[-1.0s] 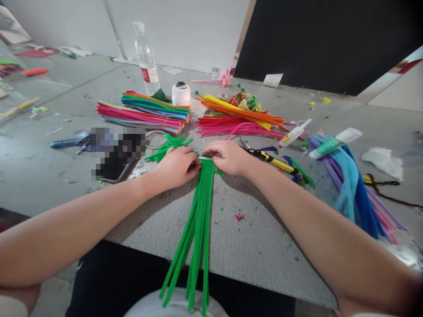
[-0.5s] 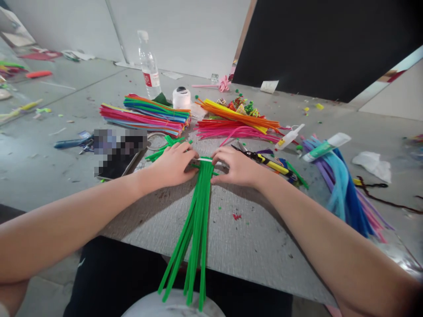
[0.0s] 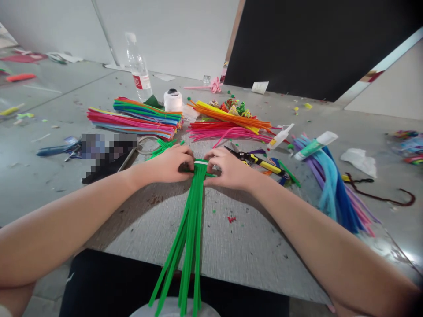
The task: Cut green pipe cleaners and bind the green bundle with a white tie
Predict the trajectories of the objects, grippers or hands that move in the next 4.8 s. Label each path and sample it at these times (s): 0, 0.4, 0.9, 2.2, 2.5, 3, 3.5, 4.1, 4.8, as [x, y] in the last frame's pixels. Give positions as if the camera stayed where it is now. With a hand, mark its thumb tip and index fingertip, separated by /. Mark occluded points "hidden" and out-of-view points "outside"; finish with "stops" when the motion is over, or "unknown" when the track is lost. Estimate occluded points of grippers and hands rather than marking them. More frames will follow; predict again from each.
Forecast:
left hand: [191, 175]/[191, 172] [191, 181]/[189, 173] [193, 175]/[188, 171] [192, 170]/[188, 170] [192, 170]/[188, 169] [190, 168]/[189, 168] [192, 169]/[190, 165] [191, 167]/[193, 164] [196, 167]/[197, 163]
right hand: [204, 184]/[210, 176] [198, 187]/[207, 174] [197, 179]/[202, 169] [193, 172]/[201, 168] [193, 173]/[201, 168] [192, 173]/[201, 168] [194, 173]/[202, 168] [196, 172]/[202, 167] [207, 172]/[211, 168]

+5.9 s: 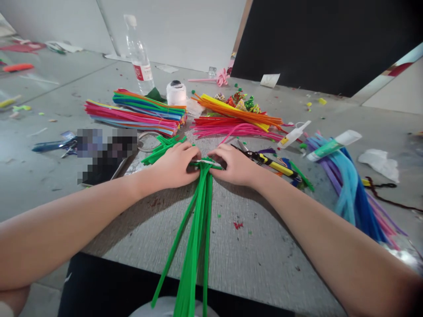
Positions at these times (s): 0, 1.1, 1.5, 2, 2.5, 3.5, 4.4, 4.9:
bundle of long green pipe cleaners: [196, 229] [197, 229] [197, 228] [199, 229] [202, 230] [206, 229] [202, 233] [202, 231]
left hand: [198, 170]/[196, 164] [195, 163]/[193, 164] [194, 169]/[199, 164] [194, 185]/[211, 184] [196, 193]/[210, 192] [201, 197]/[204, 189] [211, 215]/[211, 197] [199, 192]/[204, 182]
right hand: [211, 171]/[207, 160] [217, 168]/[220, 170] [217, 167]/[217, 168] [217, 162]/[212, 163] [213, 161]/[214, 165] [211, 160]/[213, 160] [209, 167]/[212, 161] [212, 165]/[213, 162]

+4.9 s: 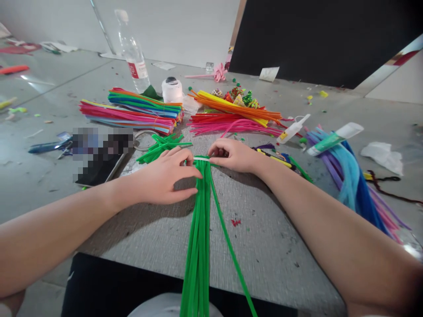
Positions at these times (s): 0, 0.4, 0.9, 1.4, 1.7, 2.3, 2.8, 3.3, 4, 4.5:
left hand: [196, 190]/[201, 180] [191, 193]/[206, 186] [192, 193]/[208, 182] [191, 192]/[206, 182] [192, 181]/[200, 168] [192, 180]/[202, 179] [192, 182]/[199, 178] [199, 190]/[197, 176] [194, 192]/[195, 188] [191, 192]/[191, 190]
right hand: [210, 163]/[211, 159] [211, 170]/[209, 162] [210, 168]/[214, 163] [210, 164]/[209, 159] [210, 166]/[208, 160] [211, 173]/[205, 169] [211, 173]/[211, 170] [211, 178]/[207, 174] [217, 207]/[206, 207] [219, 219]/[210, 228]

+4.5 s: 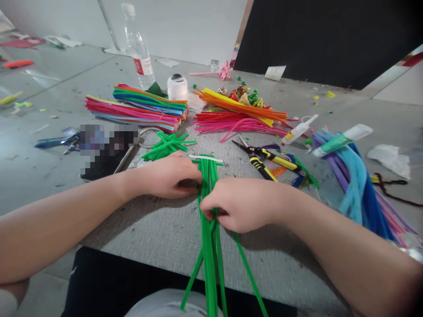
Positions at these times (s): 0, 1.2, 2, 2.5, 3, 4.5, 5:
left hand: [196, 191]/[196, 189] [198, 199]/[195, 200] [196, 193]/[204, 188] [198, 194]/[203, 189] [196, 212]/[202, 204] [194, 194]/[201, 194] [194, 193]/[200, 195]
right hand: [224, 218]/[215, 227] [232, 301]/[217, 282] [223, 212]/[224, 216] [218, 207]/[222, 211] [220, 235]/[229, 237] [217, 194]/[208, 193] [219, 202]/[210, 203]

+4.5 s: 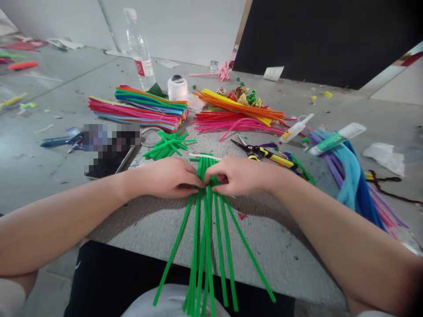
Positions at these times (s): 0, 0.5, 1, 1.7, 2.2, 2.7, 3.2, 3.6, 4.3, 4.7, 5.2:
bundle of long green pipe cleaners: [207, 227] [207, 227] [202, 226] [203, 226] [203, 228] [203, 226] [202, 223] [203, 216] [202, 218] [201, 219] [198, 220]
left hand: [194, 191]/[201, 191] [194, 190]/[200, 192] [194, 187]/[203, 184] [193, 180]/[202, 180] [195, 184]/[201, 183] [194, 182]/[202, 170] [199, 179]/[202, 172] [202, 183]/[207, 164] [204, 184]/[206, 176] [204, 183]/[206, 177] [204, 184]/[204, 179]
right hand: [216, 190]/[207, 190] [218, 198]/[209, 199] [217, 193]/[208, 194] [209, 178]/[219, 180] [205, 188]/[220, 194] [210, 187]/[221, 183] [206, 188]/[210, 180] [215, 174]/[211, 162] [211, 177]/[208, 167] stops

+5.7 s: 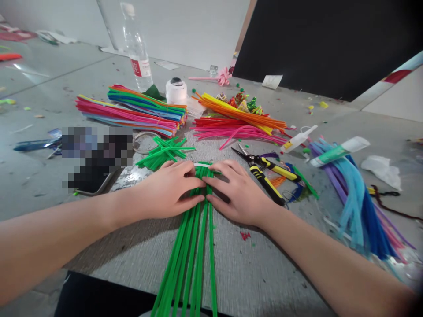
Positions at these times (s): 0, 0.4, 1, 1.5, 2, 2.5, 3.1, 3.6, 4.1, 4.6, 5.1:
left hand: [200, 196]/[199, 191] [200, 195]/[202, 190] [200, 201]/[203, 191] [200, 198]/[205, 178] [199, 199]/[202, 190] [199, 200]/[202, 191] [199, 201]/[205, 192] [200, 202]/[206, 191] [200, 204]/[207, 190] [191, 171]/[195, 168] [193, 167]/[194, 168]
right hand: [208, 197]/[203, 181] [206, 196]/[206, 182] [208, 198]/[204, 181] [205, 201]/[204, 173] [206, 203]/[203, 186] [205, 202]/[204, 183] [206, 202]/[205, 182] [207, 203]/[206, 183] [207, 203]/[206, 182] [218, 173]/[212, 171] [215, 169]/[210, 171]

